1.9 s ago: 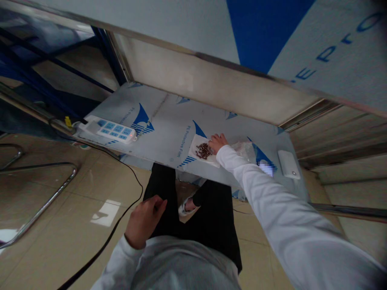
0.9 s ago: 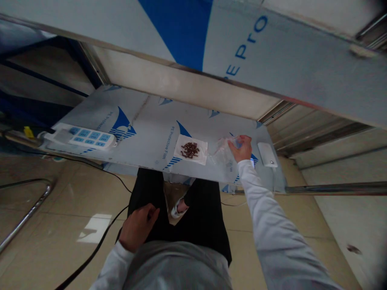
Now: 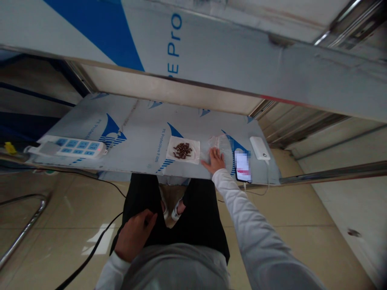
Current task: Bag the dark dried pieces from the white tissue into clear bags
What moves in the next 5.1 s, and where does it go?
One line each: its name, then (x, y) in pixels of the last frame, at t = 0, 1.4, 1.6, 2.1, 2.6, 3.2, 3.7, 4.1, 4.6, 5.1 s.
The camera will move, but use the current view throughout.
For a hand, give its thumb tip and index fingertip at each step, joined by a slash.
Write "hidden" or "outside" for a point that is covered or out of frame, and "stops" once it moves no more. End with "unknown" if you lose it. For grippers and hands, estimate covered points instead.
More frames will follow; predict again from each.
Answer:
bunch of clear plastic bags: (218, 146) hidden (223, 140) (216, 144) (225, 148) (148, 117) (135, 137) stops
left hand: (154, 216)/(154, 222) (152, 217)/(151, 224) (152, 218)/(151, 224) (151, 219)/(150, 225) (153, 217)/(151, 224) (147, 220)/(148, 226) (143, 200)/(146, 201) (148, 143)/(141, 136) (141, 147)/(132, 139) (131, 219)/(138, 225)

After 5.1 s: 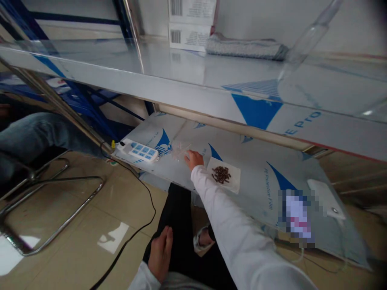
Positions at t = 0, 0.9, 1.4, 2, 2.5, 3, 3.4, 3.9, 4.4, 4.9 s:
small clear zip bag: hidden hidden (177, 148) (192, 179) (212, 210) (219, 208) (220, 210) (227, 218) (227, 227) (211, 223)
left hand: (172, 229)/(174, 238) (182, 172)/(181, 169) (181, 156)/(177, 153) (200, 176)/(197, 176) (213, 218)/(209, 211) (221, 216)/(220, 216) (220, 219)/(218, 227) (223, 207)/(217, 206) (231, 243)/(234, 210) (220, 228)/(211, 213)

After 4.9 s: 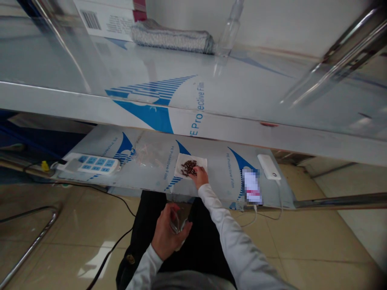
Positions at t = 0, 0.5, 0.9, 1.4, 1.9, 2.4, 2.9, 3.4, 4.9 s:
small clear zip bag: (178, 221) (178, 210) (182, 194) (187, 197) (183, 201) (174, 204) (177, 200) (180, 206) (182, 205)
pinch of dark dried pieces: hidden (195, 168) (195, 169) (186, 191) hidden hidden hidden hidden hidden
pinch of dark dried pieces: hidden hidden hidden hidden hidden (189, 172) (184, 184) hidden hidden
left hand: (187, 222)/(177, 211) (184, 209)/(178, 202) (189, 194)/(183, 187) (196, 196)/(191, 189) (191, 199)/(184, 193) (182, 201)/(176, 197) (185, 198)/(179, 192) (186, 205)/(185, 197) (185, 206)/(182, 198)
right hand: (192, 174)/(193, 170) (192, 166)/(194, 163) (193, 169)/(193, 167) (188, 194)/(188, 189) (195, 183)/(192, 181) (190, 175)/(187, 175) (187, 184)/(186, 183) (180, 204)/(178, 208) (177, 209)/(179, 211)

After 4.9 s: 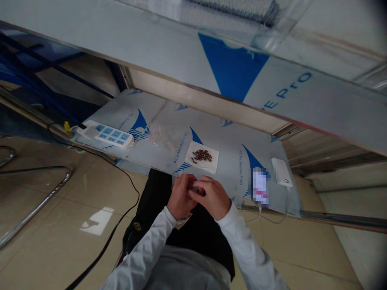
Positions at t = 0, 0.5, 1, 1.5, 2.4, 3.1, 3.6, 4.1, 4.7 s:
small clear zip bag: (195, 189) (196, 194) (195, 195) (197, 195) (201, 201) (202, 197) (212, 200) (234, 167) (234, 167)
left hand: (196, 191)/(195, 183) (194, 194)/(193, 186) (196, 193)/(194, 193) (194, 193)/(192, 195) (205, 199)/(202, 199) (202, 195)/(202, 198) (206, 190)/(211, 197) (184, 182)/(185, 184) (166, 147)/(165, 145)
right hand: (190, 192)/(192, 194) (204, 196)/(202, 196) (201, 195)/(200, 194) (205, 195)/(205, 194) (210, 199)/(208, 202) (210, 197)/(209, 195) (216, 191)/(213, 192) (241, 156)/(248, 154) (209, 203)/(207, 196)

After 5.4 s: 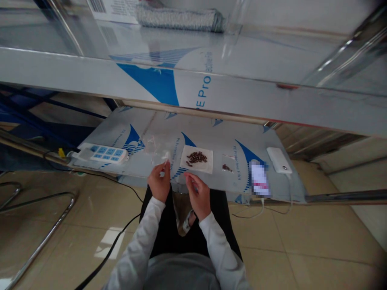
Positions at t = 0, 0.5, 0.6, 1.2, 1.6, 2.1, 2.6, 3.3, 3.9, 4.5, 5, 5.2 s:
small clear zip bag: (163, 160) (191, 180) (190, 179) (193, 193) (196, 195) (186, 191) (187, 190) (189, 187) (176, 188) (172, 187) (177, 188) (184, 191)
pinch of dark dried pieces: hidden hidden hidden hidden hidden hidden (204, 161) (190, 182) hidden hidden hidden hidden
pinch of dark dried pieces: hidden hidden hidden hidden hidden hidden hidden hidden hidden (188, 161) (181, 183) hidden
left hand: (168, 164)/(167, 162) (183, 181)/(185, 181) (184, 181)/(183, 180) (192, 190)/(193, 191) (201, 205)/(199, 178) (192, 194)/(186, 182) (193, 193)/(189, 180) (197, 187)/(192, 180) (183, 187)/(178, 182) (179, 187)/(174, 182) (187, 190)/(180, 183) (191, 193)/(186, 185)
right hand: (188, 179)/(186, 174) (203, 181)/(203, 180) (203, 182)/(203, 181) (199, 190)/(191, 184) (198, 195)/(194, 196) (206, 164)/(205, 160) (206, 162)/(204, 160) (193, 185)/(190, 182) (192, 166)/(190, 164) (189, 163)/(186, 162) (183, 183)/(182, 178) (182, 193)/(180, 194)

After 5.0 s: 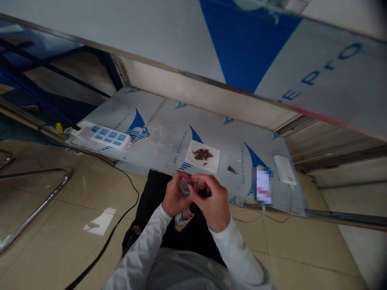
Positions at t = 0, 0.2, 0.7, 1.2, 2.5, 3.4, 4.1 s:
small clear zip bag: (185, 186) (191, 189) (187, 188) (192, 186) (203, 195) (206, 197) (207, 197)
single dark dried piece: (205, 164) (205, 164) (205, 164) (194, 183) hidden hidden hidden
left hand: (195, 189)/(189, 181) (199, 193)/(195, 184) (195, 188)/(189, 181) (201, 189)/(195, 180) (201, 187)/(199, 189) (203, 192)/(201, 192) (207, 195)/(204, 195)
right hand: (193, 182)/(193, 176) (189, 192)/(188, 192) (207, 165)/(205, 164) (197, 183)/(197, 181) (208, 195)/(207, 187) (212, 196)/(210, 193) (214, 198)/(212, 197)

